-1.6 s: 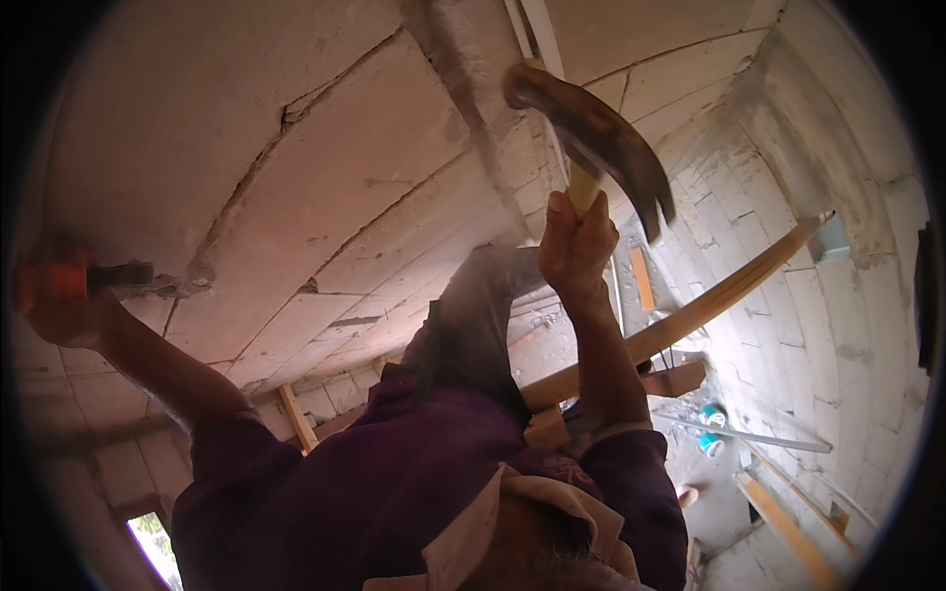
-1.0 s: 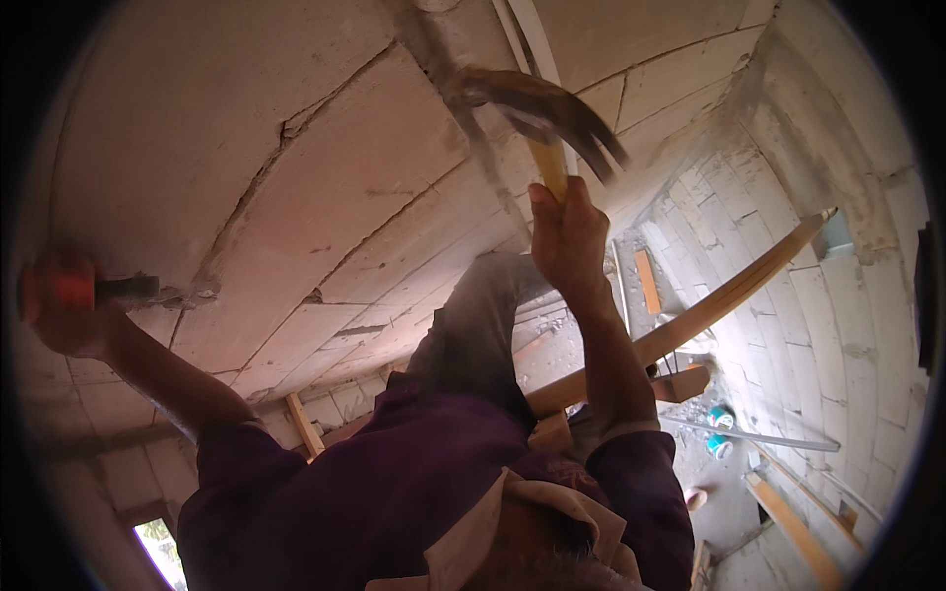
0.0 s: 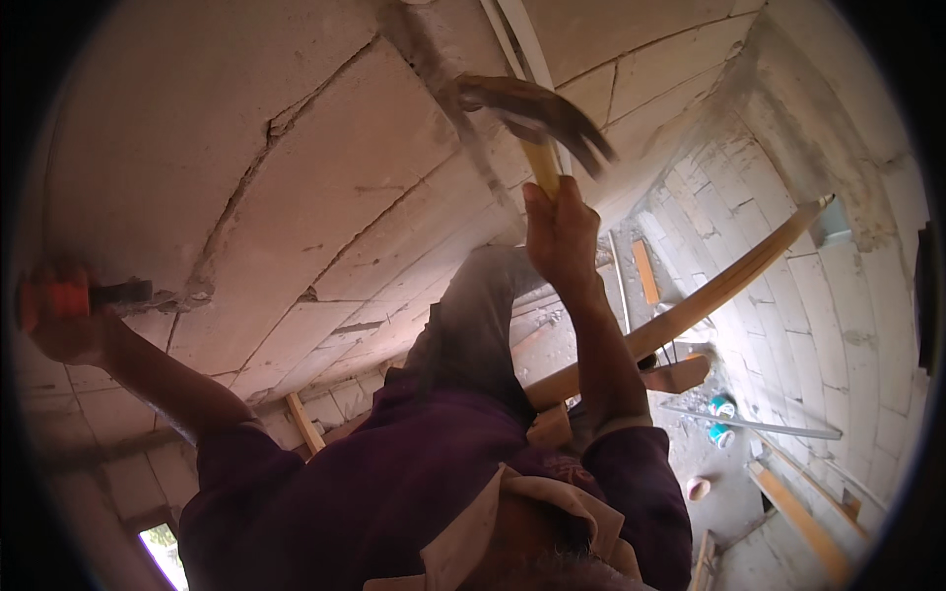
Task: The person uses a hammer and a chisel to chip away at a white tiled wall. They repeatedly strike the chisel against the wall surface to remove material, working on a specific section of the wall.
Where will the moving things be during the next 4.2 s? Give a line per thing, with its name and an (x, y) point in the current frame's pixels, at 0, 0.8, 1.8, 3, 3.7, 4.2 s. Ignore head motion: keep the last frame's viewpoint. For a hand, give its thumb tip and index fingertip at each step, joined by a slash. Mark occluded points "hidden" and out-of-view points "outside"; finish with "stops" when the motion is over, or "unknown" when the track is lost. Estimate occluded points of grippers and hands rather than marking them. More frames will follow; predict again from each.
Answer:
claw hammer with yellow wooden handle: (537, 140) (549, 152) (545, 151) (575, 173) (615, 200) (611, 166)
chisel with orange handle: (77, 298) (75, 289) (78, 292) (227, 68) (382, 6) (390, 9)
left hand: (49, 285)/(38, 275) (49, 286)/(48, 292) (44, 290)/(43, 280) (191, 61)/(177, 3) (399, 3)/outside (415, 11)/outside
right hand: (528, 186)/(542, 189) (530, 177)/(545, 182) (525, 185)/(543, 190) (571, 227)/(573, 237) (598, 250)/(592, 266) (598, 224)/(586, 249)

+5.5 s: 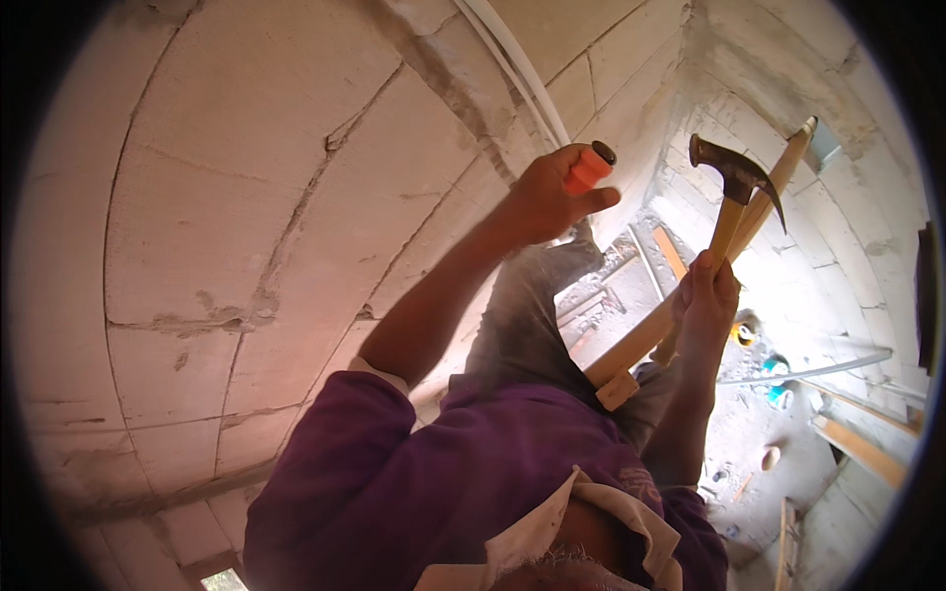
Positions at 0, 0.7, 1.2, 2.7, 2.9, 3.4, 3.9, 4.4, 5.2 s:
claw hammer with yellow wooden handle: (733, 204) (698, 209) (679, 200) (778, 277) (710, 169) (753, 223) (716, 216) (633, 231) (646, 202)
chisel with orange handle: (587, 168) (544, 101) (522, 106) (520, 77) (530, 65) (533, 114) (519, 120) (506, 120) (512, 102)
left hand: (606, 193)/(598, 170) (597, 102)/(558, 99) (581, 93)/(537, 104) (568, 61)/(534, 69) (576, 60)/(541, 68) (589, 97)/(548, 116) (581, 108)/(538, 107) (574, 120)/(525, 114) (568, 86)/(525, 95)
right hand: (704, 251)/(692, 270) (667, 250)/(660, 261) (649, 241)/(644, 261) (646, 238)/(645, 246) (657, 211)/(652, 225) (709, 248)/(690, 267) (676, 245)/(665, 268) (603, 268)/(618, 278) (618, 238)/(625, 247)

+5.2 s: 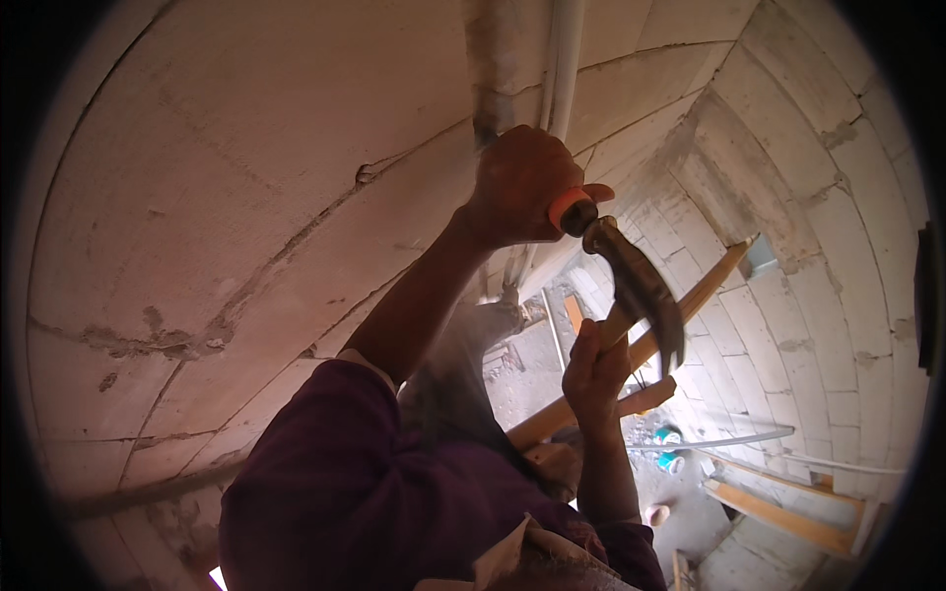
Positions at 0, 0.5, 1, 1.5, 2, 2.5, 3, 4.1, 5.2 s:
claw hammer with yellow wooden handle: (627, 307) (696, 286) (675, 307) (674, 358) (715, 289) (679, 311) (623, 333) (628, 343) (675, 378)
chisel with orange handle: (553, 192) (564, 159) (560, 208) (571, 186) (563, 163) (555, 192) (553, 184) (489, 330) (438, 558)
left hand: (610, 198)/(569, 192) (587, 167)/(583, 165) (608, 217)/(584, 201) (613, 198)/(591, 179) (598, 178)/(583, 168) (619, 213)/(580, 189) (621, 216)/(579, 188) (515, 338)/(503, 332) (473, 586)/outside
right hand: (595, 334)/(597, 342) (648, 304)/(636, 318) (630, 328)/(619, 341) (616, 335)/(612, 346) (660, 305)/(646, 313) (639, 332)/(625, 346) (570, 357)/(589, 351) (602, 373)/(601, 384) (630, 405)/(623, 413)

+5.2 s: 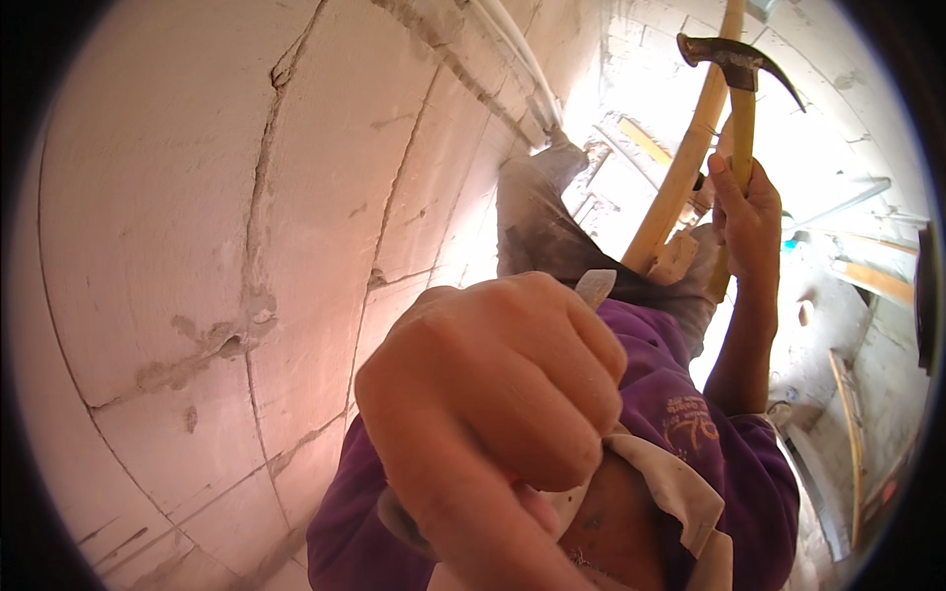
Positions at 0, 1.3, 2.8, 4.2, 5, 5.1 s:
claw hammer with yellow wooden handle: (742, 103) outside outside (490, 23) (644, 61) (642, 66)
chisel with orange handle: (495, 414) (490, 280) (474, 352) (454, 312) outside outside
left hand: (577, 452)/(624, 484) (502, 266)/(498, 262) (486, 345)/(482, 346) (472, 307)/(459, 308) outside outside
right hand: (715, 154)/(714, 170) (538, 33)/(541, 21) outside (522, 38)/(540, 54) (647, 91)/(644, 106) (650, 94)/(645, 107)

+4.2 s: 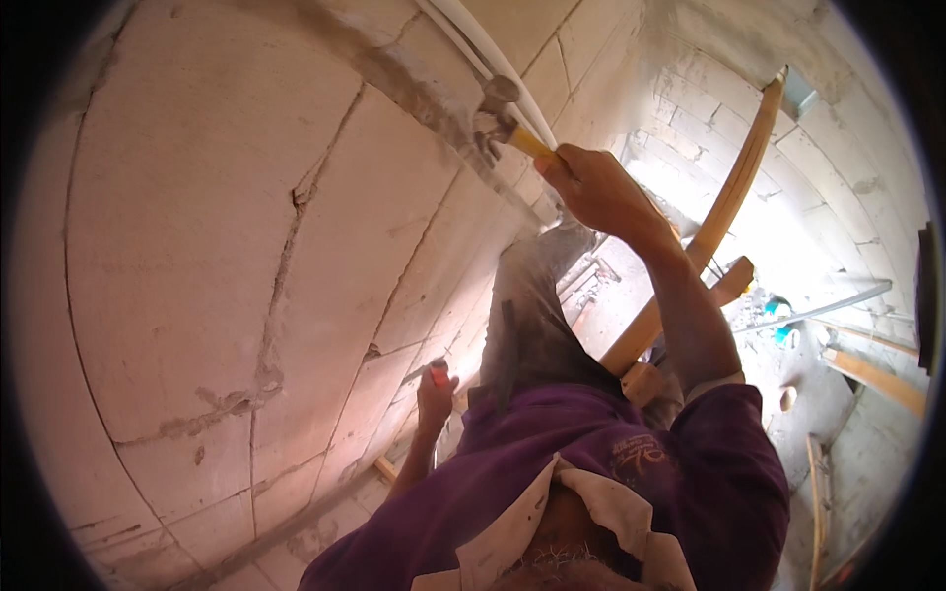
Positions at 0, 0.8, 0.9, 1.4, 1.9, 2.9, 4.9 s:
claw hammer with yellow wooden handle: (514, 133) (657, 191) (655, 195) (650, 198) (700, 242) (659, 159) (681, 196)
chisel with orange handle: (439, 378) (372, 88) (397, 108) (503, 147) (507, 133) (505, 99) (497, 137)
left hand: (456, 377)/(444, 375) (402, 96)/(381, 60) (422, 117)/(411, 88) (511, 154)/(531, 136) (515, 143)/(519, 117) (513, 116)/(526, 85) (489, 144)/(502, 120)
right hand: (541, 159)/(557, 171) (653, 226)/(647, 236) (655, 228)/(649, 235) (651, 241)/(637, 227) (644, 266)/(639, 250) (649, 214)/(648, 225) (666, 230)/(650, 249)

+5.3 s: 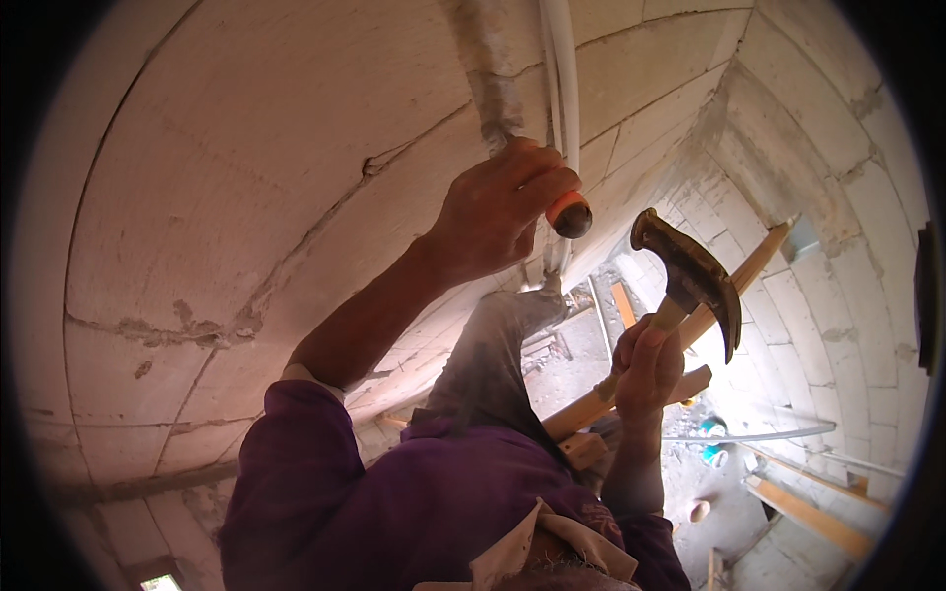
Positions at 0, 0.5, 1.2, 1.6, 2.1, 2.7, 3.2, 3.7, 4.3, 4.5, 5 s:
claw hammer with yellow wooden handle: (676, 304) (689, 374) (732, 275) (675, 212) (721, 284) (680, 290) (635, 306) (664, 353) (663, 280) (659, 274) (657, 239)
chisel with orange handle: (553, 194) (549, 189) (584, 141) (582, 137) (567, 249) (493, 162) (543, 219) (558, 205) (581, 178) (589, 168) (586, 150)
left hand: (549, 196)/(567, 184) (535, 193)/(565, 177) (589, 156)/(606, 136) (580, 171)/(594, 144) (557, 263)/(565, 240) (499, 179)/(518, 149) (543, 232)/(565, 214) (569, 219)/(574, 198) (588, 190)/(601, 176) (599, 182)/(607, 171) (597, 172)/(606, 161)
right hand: (660, 329)/(636, 339) (605, 335)/(614, 336) (673, 275)/(665, 279) (660, 236)/(647, 257) (690, 299)/(671, 319) (654, 309)/(636, 318) (618, 322)/(605, 336) (605, 330)/(609, 334) (637, 300)/(630, 314) (622, 288)/(616, 300) (634, 264)/(625, 281)

